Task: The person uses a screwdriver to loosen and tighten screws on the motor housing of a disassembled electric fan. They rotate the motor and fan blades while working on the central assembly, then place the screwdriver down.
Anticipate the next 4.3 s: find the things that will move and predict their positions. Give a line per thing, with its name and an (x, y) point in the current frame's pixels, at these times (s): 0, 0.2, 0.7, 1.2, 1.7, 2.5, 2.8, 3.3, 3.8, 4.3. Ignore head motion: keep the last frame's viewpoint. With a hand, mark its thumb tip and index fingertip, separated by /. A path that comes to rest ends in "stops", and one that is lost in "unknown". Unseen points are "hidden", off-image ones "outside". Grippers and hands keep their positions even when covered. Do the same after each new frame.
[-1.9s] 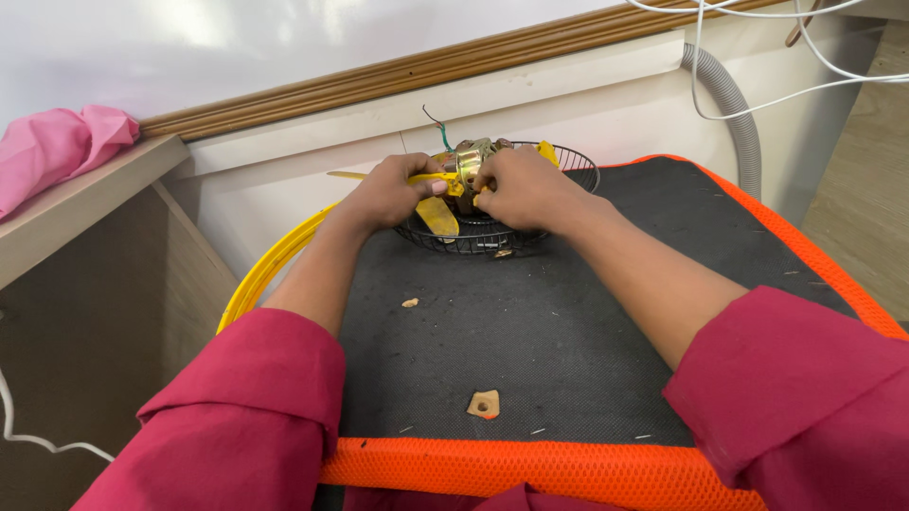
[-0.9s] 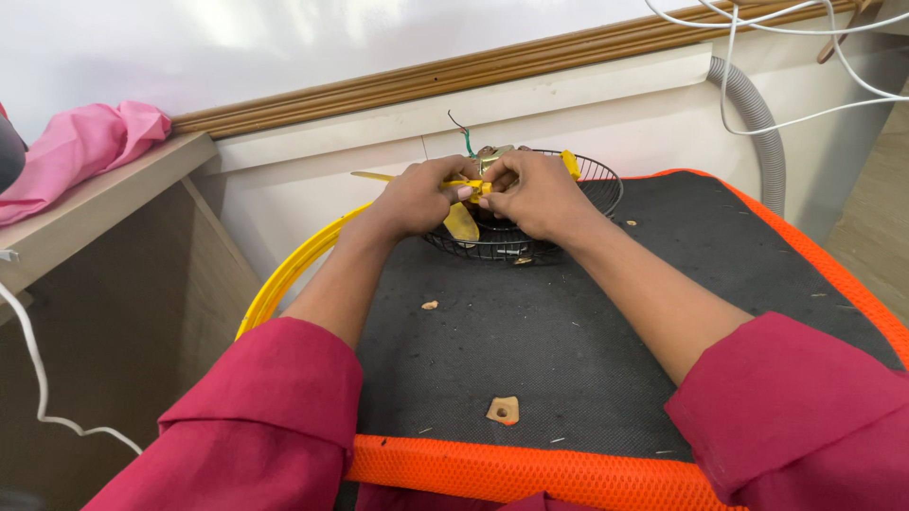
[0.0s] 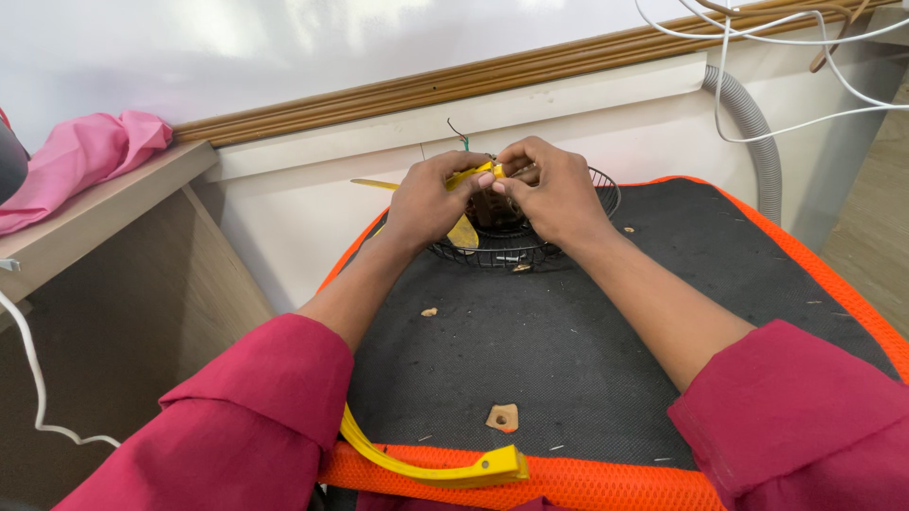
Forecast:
small silver screw: (514, 257) (514, 257) (514, 257) (514, 257) (514, 257) (515, 257) (511, 229) (504, 175) stops
right hand: (496, 181)/(503, 161) (499, 179)/(507, 168) (501, 172)/(500, 169) (507, 172)/(501, 172) (516, 246)/(511, 245) (523, 250)/(519, 259) (517, 208)/(522, 214) (511, 174)/(512, 170) (510, 174)/(508, 163) (504, 166)/(512, 193)

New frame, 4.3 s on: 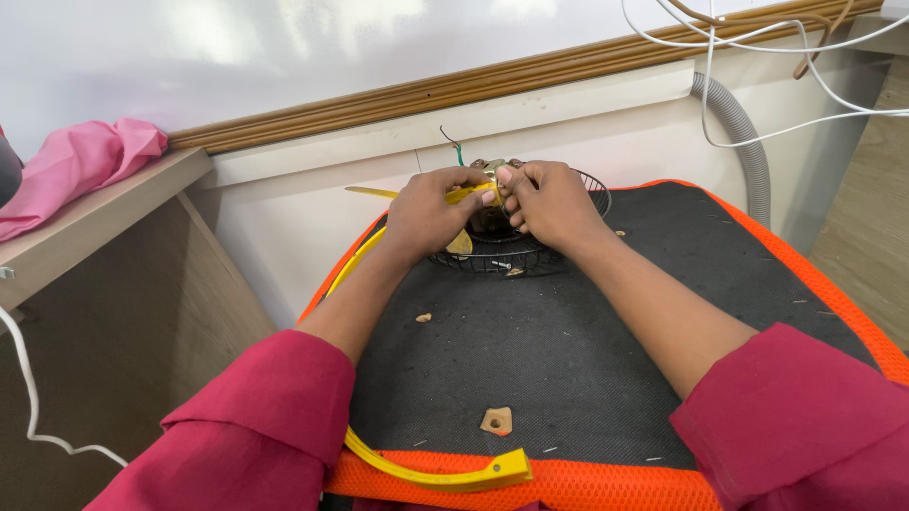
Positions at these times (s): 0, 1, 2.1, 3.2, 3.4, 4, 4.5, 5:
red and black screwdriver: hidden hidden hidden (573, 142) (567, 147) (563, 150) stops
left hand: (492, 194)/(483, 181) (492, 196)/(483, 184) (488, 191)/(479, 179) (457, 187)/(447, 178) stops
right hand: (498, 173)/(506, 200) (499, 178)/(504, 195) (544, 213)/(571, 175) (628, 124)/(653, 111) (619, 131)/(644, 120) (611, 134)/(636, 122) (596, 135)/(638, 119) (589, 149)/(636, 128)

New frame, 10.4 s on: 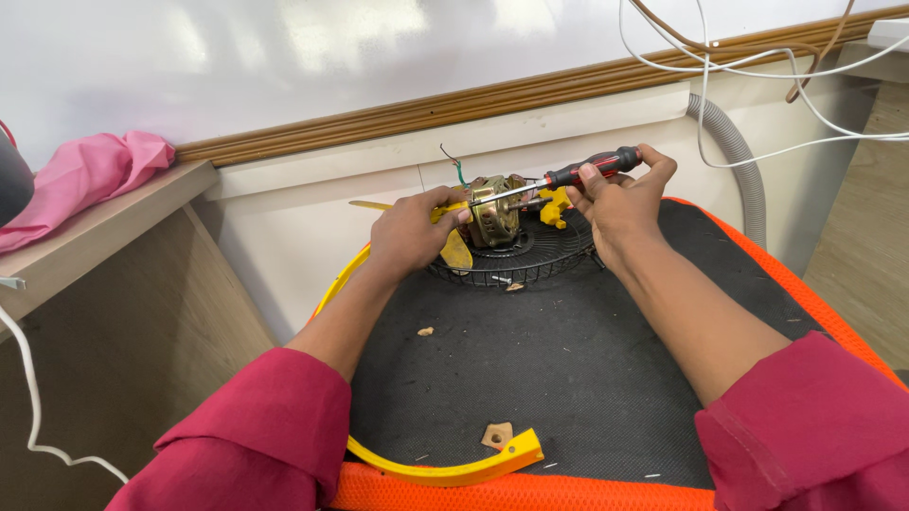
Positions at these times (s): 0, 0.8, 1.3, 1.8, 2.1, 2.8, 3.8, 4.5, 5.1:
red and black screwdriver: (560, 177) (561, 180) (558, 181) (557, 182) (554, 181) (552, 181) (571, 209) (532, 255) (532, 255)
left hand: (468, 213)/(461, 199) (467, 215)/(459, 200) (467, 215)/(460, 202) (462, 212)/(457, 200) (460, 211)/(452, 205) (459, 210)/(451, 203) (469, 220)/(445, 202) stops
right hand: (588, 170)/(636, 150) (589, 163)/(634, 152) (582, 169)/(633, 153) (585, 168)/(630, 157) (578, 167)/(626, 154) (576, 169)/(625, 156) (592, 187)/(640, 158) (504, 251)/(512, 256) (505, 268)/(501, 283)

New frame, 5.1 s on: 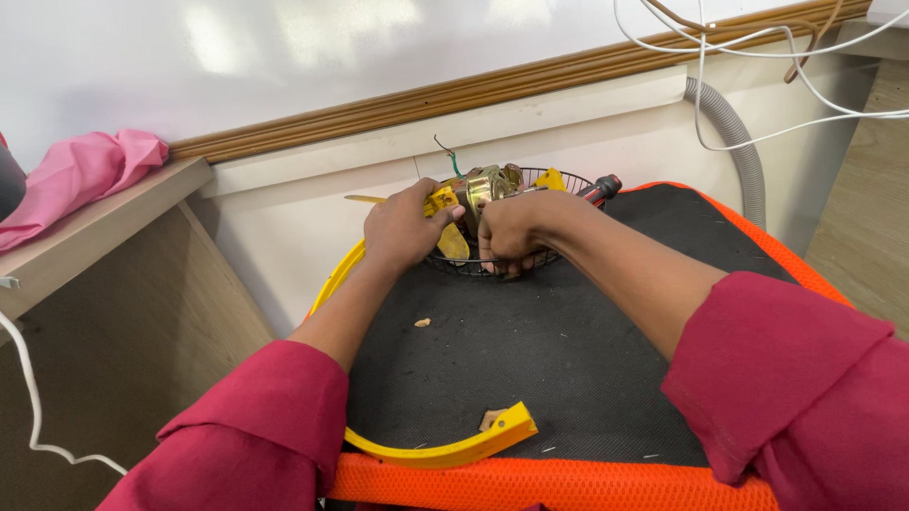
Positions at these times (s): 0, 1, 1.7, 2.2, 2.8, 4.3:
curved yellow plastic fan rim: (352, 439) (347, 446) (329, 441) (339, 455) (347, 453) (353, 442)
red and black screwdriver: (585, 197) (585, 197) (585, 197) (585, 197) (551, 223) (571, 170)
small silver screw: hidden (491, 212) (492, 192) (492, 191) hidden hidden
left hand: (462, 210)/(437, 195) (480, 211)/(459, 188) (483, 196)/(480, 193) (490, 212)/(479, 199) (477, 211)/(458, 192) (471, 203)/(447, 190)
right hand: (500, 255)/(497, 270) (506, 202)/(499, 201) (508, 187)/(502, 181) (502, 185)/(504, 181) (558, 188)/(606, 164) (602, 149)/(653, 140)

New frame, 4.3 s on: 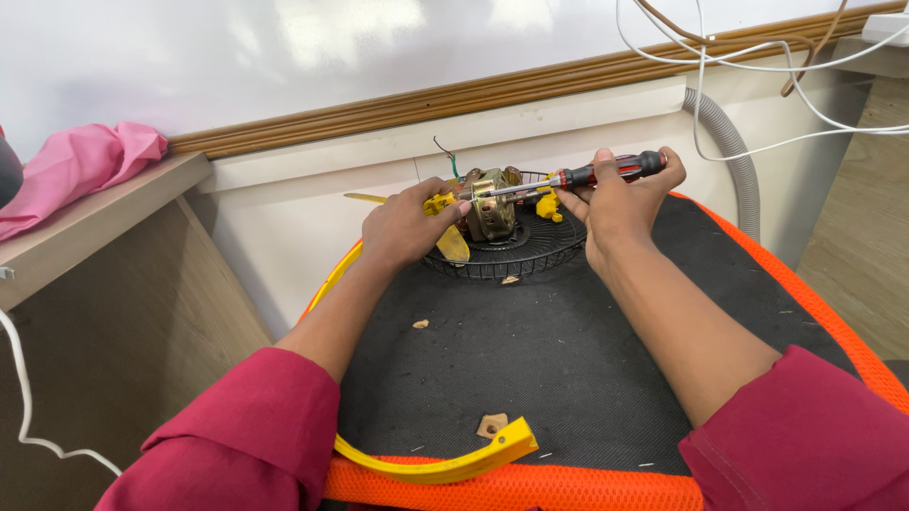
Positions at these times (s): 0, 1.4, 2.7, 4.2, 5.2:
right hand: (602, 157)/(653, 149) (585, 163)/(650, 132) (584, 167)/(638, 149) (579, 174)/(635, 142) (581, 178)/(647, 144)

